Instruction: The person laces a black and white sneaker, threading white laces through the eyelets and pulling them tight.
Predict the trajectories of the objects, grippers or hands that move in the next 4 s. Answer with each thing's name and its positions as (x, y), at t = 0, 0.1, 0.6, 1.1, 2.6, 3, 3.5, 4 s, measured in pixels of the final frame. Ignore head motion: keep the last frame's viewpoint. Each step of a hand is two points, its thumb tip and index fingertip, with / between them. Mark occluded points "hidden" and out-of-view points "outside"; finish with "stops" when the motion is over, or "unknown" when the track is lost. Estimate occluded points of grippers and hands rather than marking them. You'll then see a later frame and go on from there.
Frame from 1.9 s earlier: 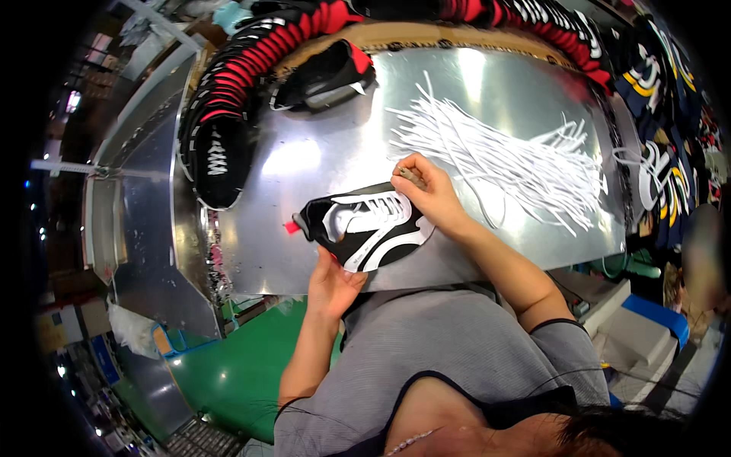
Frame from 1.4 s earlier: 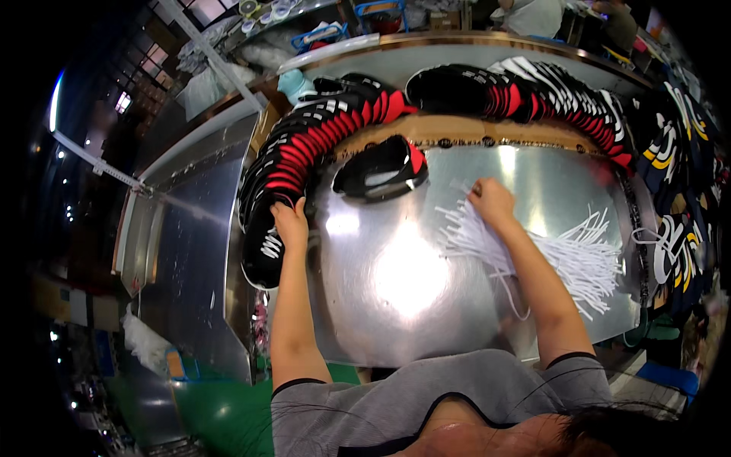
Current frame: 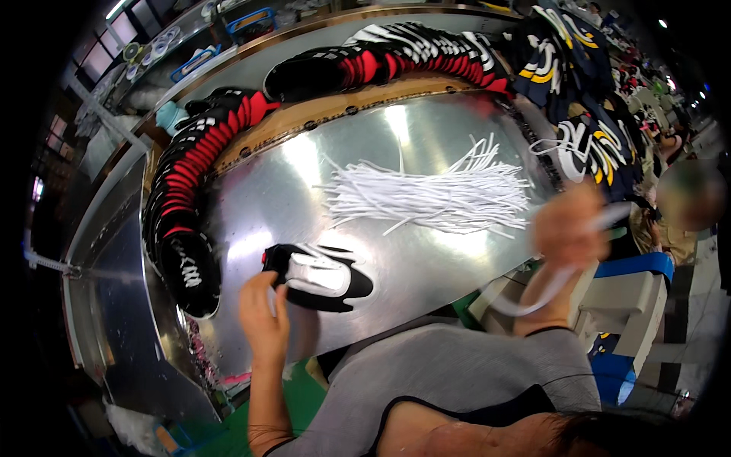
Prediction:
black and white sneaker upper: (319, 276) (320, 275) (311, 265) (321, 263) (308, 265) (301, 243) (318, 264) (313, 268)
white shoelace: (543, 295) (445, 300) (372, 295) (373, 303) (357, 305) (333, 277) (379, 287) (342, 260)
small lacing awl: hidden hidden (361, 253) (359, 260) (376, 222) (359, 284) (395, 265) (348, 239)
left hand: (281, 285)/(270, 274) (308, 284)/(301, 274) (317, 250)/(332, 259) (332, 259)/(336, 255) (327, 280)/(320, 267) (306, 264)/(301, 252) (326, 277)/(323, 268) (339, 266)/(329, 268)
right hand: (566, 229)/(560, 212) (427, 249)/(424, 245) (344, 257)/(343, 257) (344, 264)/(345, 266) (349, 237)/(354, 231) (346, 298)/(354, 300) (377, 280)/(377, 277) (336, 244)/(336, 235)

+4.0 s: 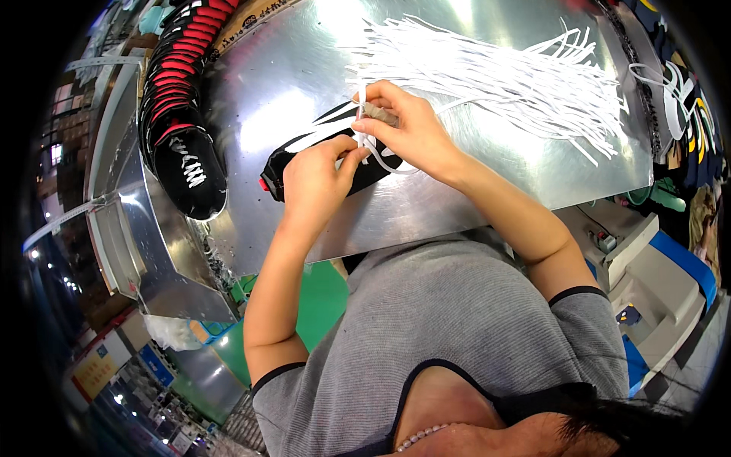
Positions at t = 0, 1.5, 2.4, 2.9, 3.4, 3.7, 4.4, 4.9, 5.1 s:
black and white sneaker upper: (333, 151) (341, 146) (351, 150) (328, 155) (341, 135) (327, 139) (336, 140) (340, 143) (344, 147)
white shoelace: (371, 143) (390, 162) (391, 174) (288, 161) (336, 171) (358, 135) (373, 161) (374, 163) (379, 164)
small lacing awl: (380, 114) (418, 96) (428, 125) (414, 114) (426, 106) (403, 131) (382, 131) (405, 138) hidden
left hand: (366, 150)/(354, 152) (349, 142)/(361, 146) (362, 139)/(365, 133) (213, 200)/(210, 199) (294, 191)/(290, 184) (328, 129)/(326, 125) (350, 133)/(354, 135) (353, 141)/(355, 142) (357, 146)/(361, 149)
right hand: (362, 121)/(365, 108) (388, 115)/(400, 86) (399, 128)/(410, 121) (380, 125)/(394, 108) (403, 115)/(416, 91) (372, 143)/(368, 118) (364, 140)/(370, 108) (381, 139)/(386, 136) (378, 139)/(384, 135)

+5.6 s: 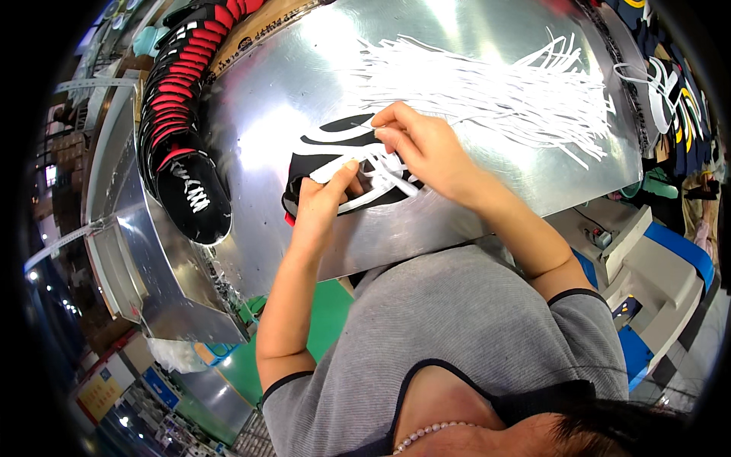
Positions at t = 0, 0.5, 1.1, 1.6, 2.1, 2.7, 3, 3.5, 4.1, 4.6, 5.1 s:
black and white sneaker upper: (352, 163) (353, 167) (353, 176) (351, 165) (352, 162) (354, 167) (350, 176) (355, 185) (348, 186) (354, 185) (354, 174)
white shoelace: (386, 171) (382, 173) (272, 187) (373, 160) (373, 158) (380, 167) (375, 187) (375, 184) (370, 193) (373, 195) (376, 171)
small lacing awl: hidden hidden hidden hidden hidden (419, 162) (378, 179) (379, 151) (391, 172) (408, 153) (423, 137)
left hand: (356, 164)/(363, 167) (359, 173)/(357, 172) (134, 271)/(134, 273) (365, 192)/(353, 191) (368, 186)/(352, 177) (372, 194)/(361, 191) (374, 205)/(367, 207) (375, 200)/(343, 174) (357, 182)/(336, 175) (354, 189)/(339, 168) (347, 192)/(327, 171)
right hand: (382, 134)/(378, 129) (372, 128)/(373, 120) (371, 123)/(375, 113) (397, 174)/(395, 159) (394, 184)/(397, 172) (397, 177)/(394, 163) (376, 189)/(367, 178) (359, 162)/(357, 154) (375, 179)/(383, 173) (369, 177)/(374, 165) (405, 149)/(412, 139)

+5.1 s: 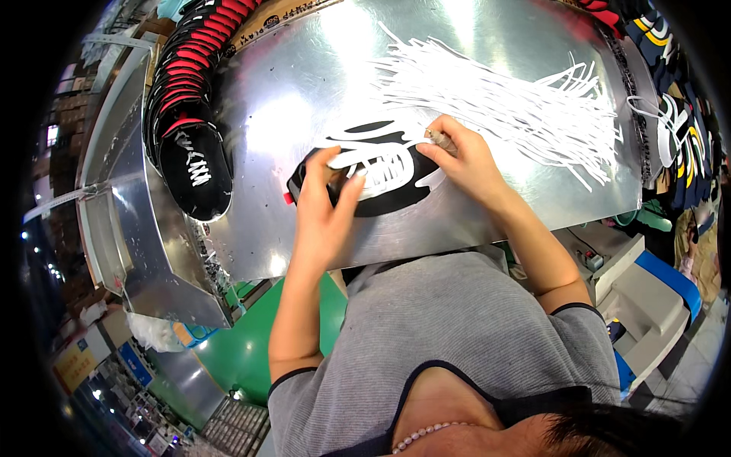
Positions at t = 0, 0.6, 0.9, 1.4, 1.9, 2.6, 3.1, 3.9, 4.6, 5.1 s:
black and white sneaker upper: (368, 167) (367, 148) (370, 147) (370, 154) (368, 153) (368, 162) (362, 171) (368, 176) stops
white shoelace: (388, 167) (392, 157) (399, 163) (401, 145) (396, 145) (395, 164) (387, 188) (392, 179) (394, 186) (393, 191)
small lacing awl: (440, 139) (434, 169) (426, 204) (425, 118) (429, 180) (413, 186) (412, 170) (410, 143) (404, 152) hidden
left hand: (358, 183)/(340, 160) (383, 177)/(373, 171) (383, 178)/(380, 162) (391, 180)/(379, 158) (393, 172)/(376, 164) (388, 191)/(381, 185) (377, 192)/(377, 190) (372, 174)/(347, 145) (384, 172)/(359, 147) (375, 176)/(361, 148)
right hand: (421, 149)/(428, 140) (409, 188)/(412, 184) (405, 214)/(408, 215) (398, 124)/(398, 121) (420, 179)/(428, 176) (414, 187)/(419, 180) (400, 181)/(391, 170) (387, 155)/(387, 150) (386, 158)/(386, 144) (397, 175)/(405, 167)

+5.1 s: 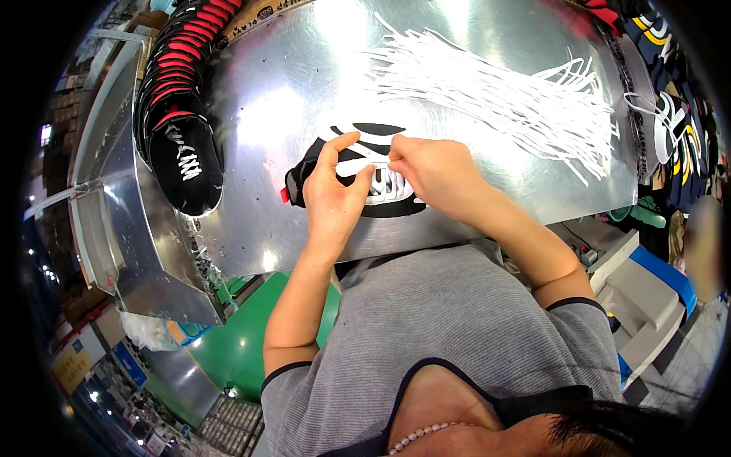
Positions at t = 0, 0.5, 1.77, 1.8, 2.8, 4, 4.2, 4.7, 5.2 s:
black and white sneaker upper: (360, 170) (362, 166) (370, 166) (369, 164) (368, 159) (367, 156) (368, 161) (358, 173) (362, 166)
white shoelace: (388, 183) (389, 172) (392, 167) (391, 166) (384, 162) (374, 158) (383, 158) (375, 169) (379, 162)
small lacing awl: hidden hidden (426, 131) (426, 137) (397, 200) (416, 187) (420, 185) (404, 138) (396, 137)
left hand: (370, 167)/(356, 138) (364, 167)/(352, 135) (373, 174)/(362, 139) (372, 171)/(361, 137) (362, 203)/(358, 171) (378, 191)/(375, 177) (372, 185)/(369, 171) (376, 212)/(362, 203) (379, 194)/(367, 179)
right hand: (393, 166)/(400, 158) (404, 159)/(411, 155) (396, 139)/(389, 127) (396, 140)/(388, 129) (394, 194)/(376, 183) (377, 182)/(387, 178) (411, 185)/(416, 176) (390, 142)/(394, 134) (397, 144)/(400, 135)

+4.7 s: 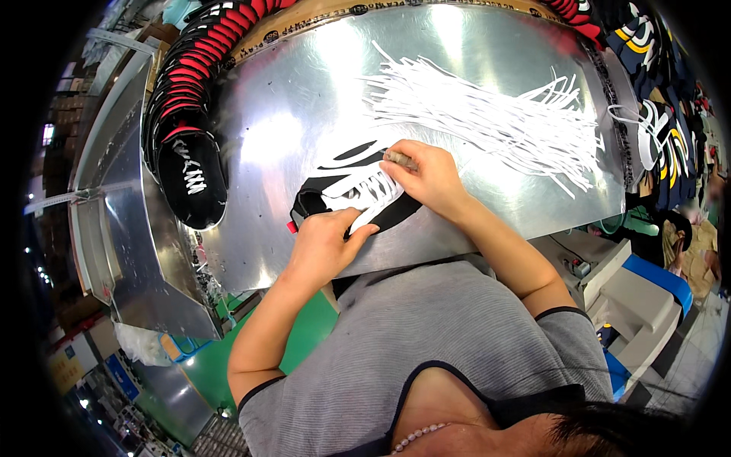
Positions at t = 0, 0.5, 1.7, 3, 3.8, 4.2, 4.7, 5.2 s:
black and white sneaker upper: (356, 192) (361, 185) (199, 219) (143, 245) (141, 241) (121, 230) stops
white shoelace: (372, 189) (377, 182) (196, 222) (135, 247) (123, 237) (118, 233) hidden hidden
small lacing awl: (400, 160) (392, 159) hidden (380, 154) stops
stack of black and red shoe uppers: (192, 65) (192, 65) (192, 65) (101, 121) (115, 136) (114, 121) stops
light blue bottle: (176, 11) (176, 11) (176, 11) (176, 11) (176, 11) (204, 9) (169, 37) (169, 37)
stack of black, white and red shoe uppers: (577, 16) (577, 16) (577, 16) (577, 16) (577, 16) (577, 16) (577, 16) outside
left hand: (373, 229)/(360, 220) (376, 212)/(365, 198) (206, 152)/(184, 167) (119, 163)/(114, 165) (115, 196)/(122, 185) (167, 229)/(144, 216) (256, 165)/(250, 144) outside
right hand: (387, 163)/(390, 156) (393, 166)/(395, 157) (359, 143)/(355, 122) outside (165, 27)/(157, 6) (204, 25)/outside (287, 11)/outside outside/(581, 0)

